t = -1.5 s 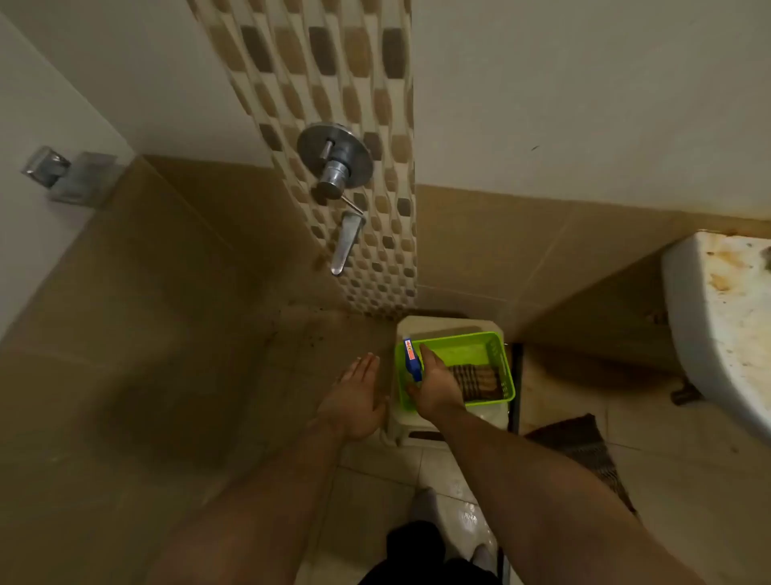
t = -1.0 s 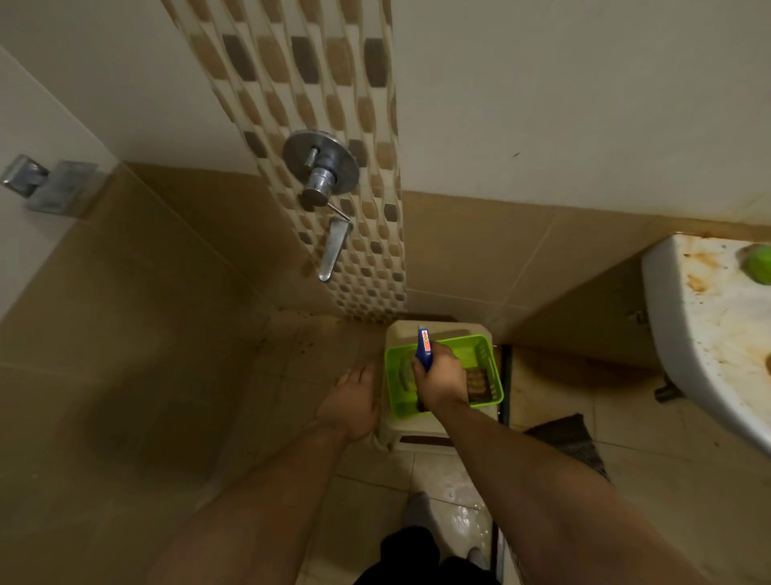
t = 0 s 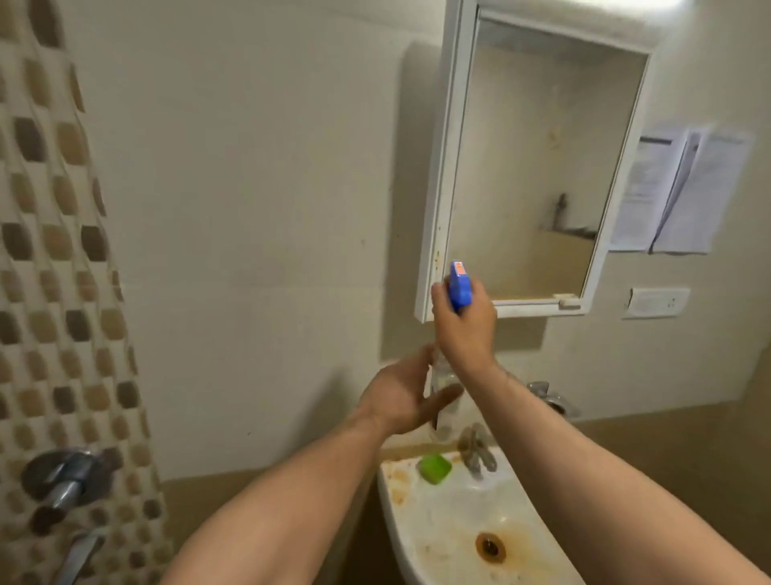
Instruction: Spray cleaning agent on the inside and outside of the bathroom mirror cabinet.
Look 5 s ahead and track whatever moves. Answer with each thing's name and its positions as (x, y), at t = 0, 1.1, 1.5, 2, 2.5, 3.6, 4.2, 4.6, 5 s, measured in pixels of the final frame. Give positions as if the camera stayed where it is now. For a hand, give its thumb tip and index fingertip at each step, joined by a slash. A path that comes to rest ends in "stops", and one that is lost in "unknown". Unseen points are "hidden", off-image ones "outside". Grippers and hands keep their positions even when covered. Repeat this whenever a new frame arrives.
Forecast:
clear spray bottle with blue trigger: (449, 368) (573, 182) (623, 243) (524, 350) (602, 386) (565, 430) (656, 399) (695, 409) (760, 464)
mirrored cabinet door with white back: (542, 163) (542, 163) (542, 163) (542, 163) (542, 163) (542, 163) (563, 165) (687, 163) outside
left hand: (464, 386)/(442, 351) (477, 154)/(456, 101) (462, 183)/(445, 134) (447, 240)/(436, 196) (452, 278)/(447, 231) (490, 332)/(503, 293) (606, 332)/(592, 314) (643, 351)/(633, 324) (648, 359)/(614, 333)
right hand: (441, 287)/(444, 297) (612, 61)/(602, 93) (641, 140)/(635, 172) (501, 269)/(505, 290) (620, 298)/(616, 317) (572, 351)/(571, 362) (631, 334)/(632, 344) (683, 326)/(676, 337) (736, 337)/(723, 363)

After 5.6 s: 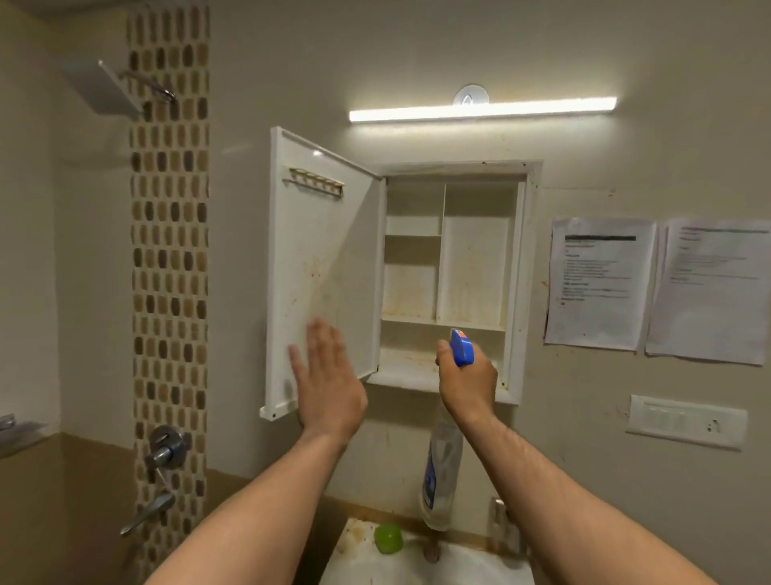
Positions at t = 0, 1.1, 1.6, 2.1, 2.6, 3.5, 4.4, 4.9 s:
clear spray bottle with blue trigger: (447, 437) (473, 338) (449, 260) (464, 285) (474, 278) (497, 456) (466, 449) (461, 422)
left hand: (347, 371)/(325, 322) (412, 323)/(419, 284) (378, 220)/(379, 179) (424, 315)/(419, 280) (433, 353)/(419, 312) (412, 365)/(410, 324) (405, 422)/(400, 372) (403, 363)/(402, 325)
right hand: (445, 344)/(445, 363) (466, 265)/(465, 280) (425, 181)/(431, 197) (447, 212)/(452, 223) (474, 205)/(477, 216) (484, 386)/(484, 392) (457, 375)/(459, 384) (446, 351)/(451, 361)

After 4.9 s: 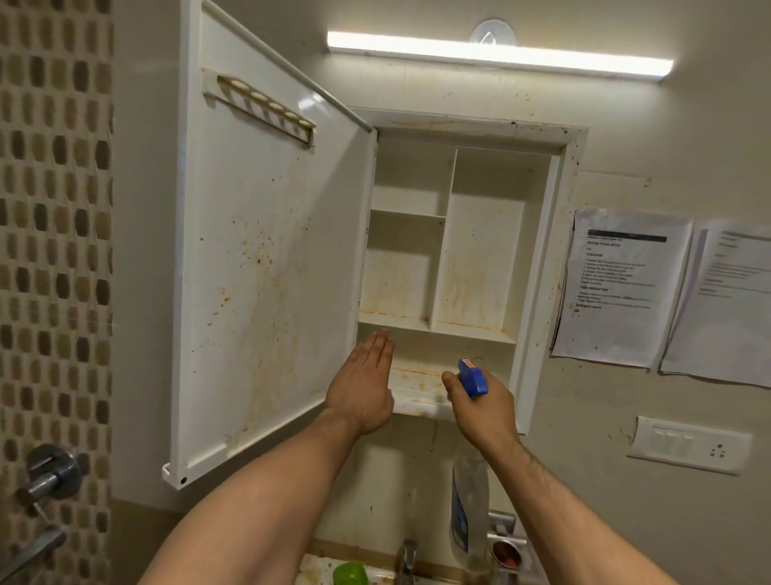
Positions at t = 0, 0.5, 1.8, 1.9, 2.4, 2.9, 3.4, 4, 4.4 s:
clear spray bottle with blue trigger: (471, 473) (496, 402) (371, 352) (369, 347) (358, 422) (364, 495) (350, 481) (374, 549) (401, 558)
mirrored cabinet door with white back: (275, 247) (275, 247) (275, 247) (304, 264) (315, 264) (305, 254) (292, 255) (279, 243) (279, 243)
left hand: (387, 382)/(387, 331) (407, 371)/(403, 315) (295, 281)/(304, 221) (283, 267)/(286, 200) (236, 346)/(173, 278) (238, 406)/(181, 345) (231, 435)/(172, 378) (273, 478)/(252, 407) (315, 517)/(310, 444)
right hand: (450, 373)/(456, 387) (485, 310)/(487, 327) (368, 226)/(356, 249) (373, 226)/(363, 254) (347, 309)/(341, 332) (321, 393)/(324, 419) (346, 374)/(342, 406) (364, 451)/(358, 464) (379, 474)/(376, 487)

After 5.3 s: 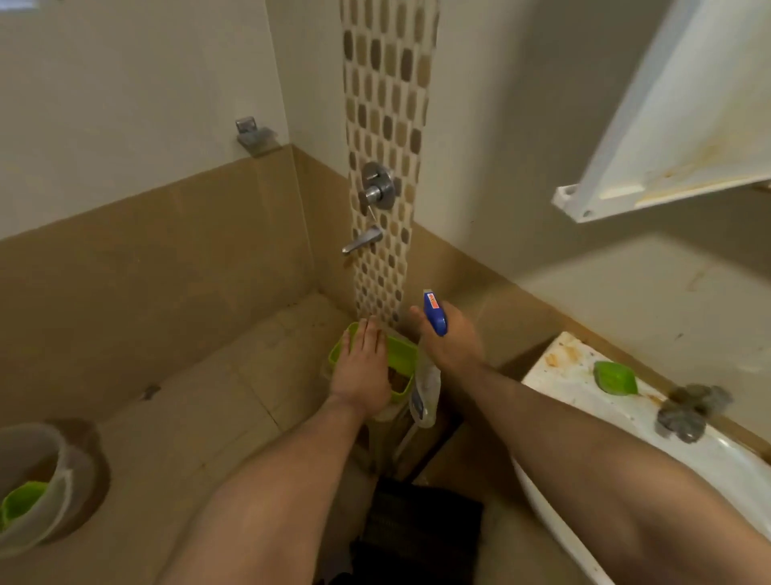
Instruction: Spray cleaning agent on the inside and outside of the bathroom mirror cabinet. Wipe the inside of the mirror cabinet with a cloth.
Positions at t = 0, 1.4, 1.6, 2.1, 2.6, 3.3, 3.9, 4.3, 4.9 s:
clear spray bottle with blue trigger: (428, 365) (344, 318) (344, 316) (344, 316) (344, 316) (344, 316) (344, 316) (344, 316) hidden
brown checked cloth: (399, 380) (399, 380) (399, 380) (373, 379) (396, 356) (410, 343) (534, 365) (640, 381) outside
left hand: (381, 371)/(380, 326) (341, 343)/(344, 335) (335, 348)/(334, 335) (338, 383)/(352, 362) (356, 363)/(357, 352) (413, 323)/(412, 323) (544, 337)/(540, 351) (659, 323)/(648, 354) outside
right hand: (412, 307)/(428, 330) (335, 321)/(358, 314) (364, 347)/(371, 336) (382, 372)/(385, 367) (395, 346)/(400, 352) (429, 338)/(428, 338) (542, 357)/(545, 349) (680, 362)/(665, 354) outside

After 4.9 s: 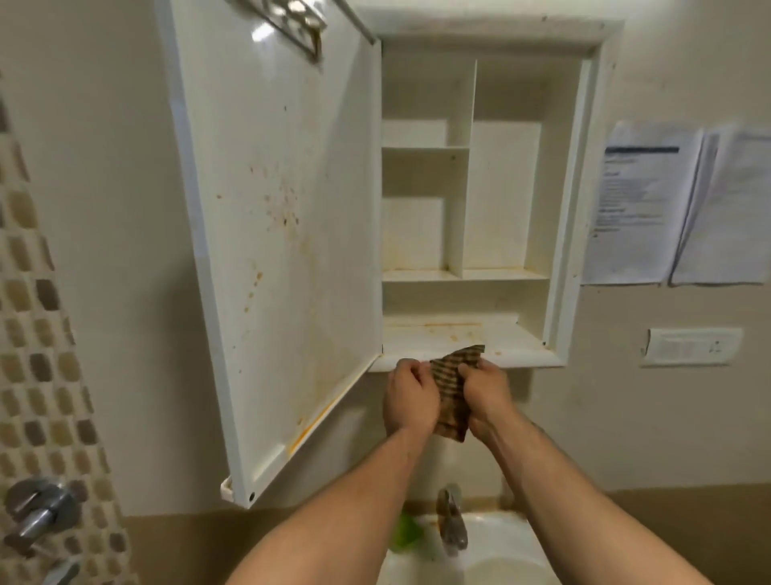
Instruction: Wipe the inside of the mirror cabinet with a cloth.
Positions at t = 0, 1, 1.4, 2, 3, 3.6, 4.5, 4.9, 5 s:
brown checked cloth: (453, 388) (406, 15) (400, 23) (553, 50) (610, 56) (478, 25) (456, 43) (473, 73) (510, 74)
left hand: (418, 362)/(424, 370) (410, 127)/(393, 114) (423, 75)/(402, 60) (451, 49)/(425, 27) (495, 72)/(472, 23) (452, 33)/outside (441, 29)/(408, 2) (474, 51)/(436, 14) (482, 59)/(448, 18)
right hand: (464, 371)/(451, 360) (382, 14)/(378, 22) (373, 61)/outside (529, 69)/(523, 38) (582, 55)/(577, 25) (438, 33)/outside (428, 73)/(428, 37) (479, 89)/(480, 50) (518, 73)/(514, 53)

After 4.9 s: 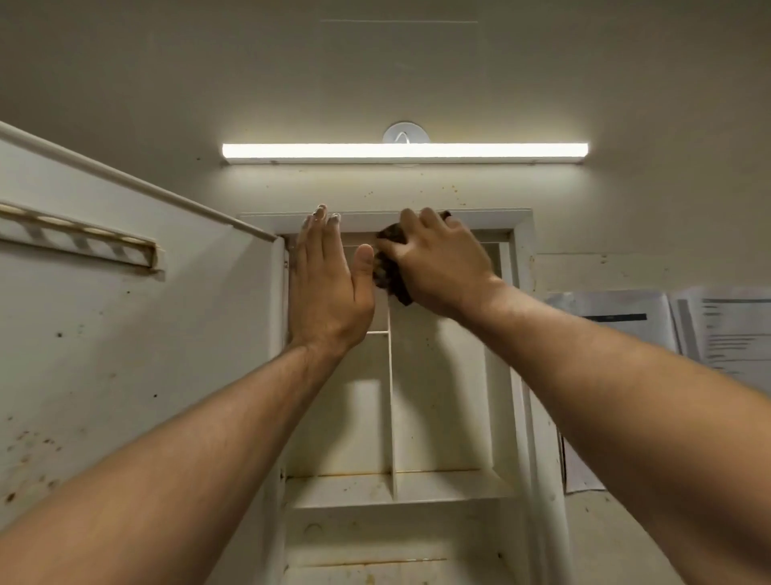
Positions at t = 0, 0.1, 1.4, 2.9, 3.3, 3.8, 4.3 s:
brown checked cloth: (400, 253) (439, 252) (497, 255) (523, 435) outside outside outside
left hand: (363, 244)/(331, 213) (374, 251)/(344, 215) (470, 271)/(464, 213) (496, 531)/(478, 463) (491, 571)/(477, 491) outside/(470, 550) outside/(431, 541)
right hand: (390, 273)/(387, 238) (428, 258)/(423, 239) (499, 263)/(532, 207) (521, 435)/(568, 397) outside/(568, 565) outside outside

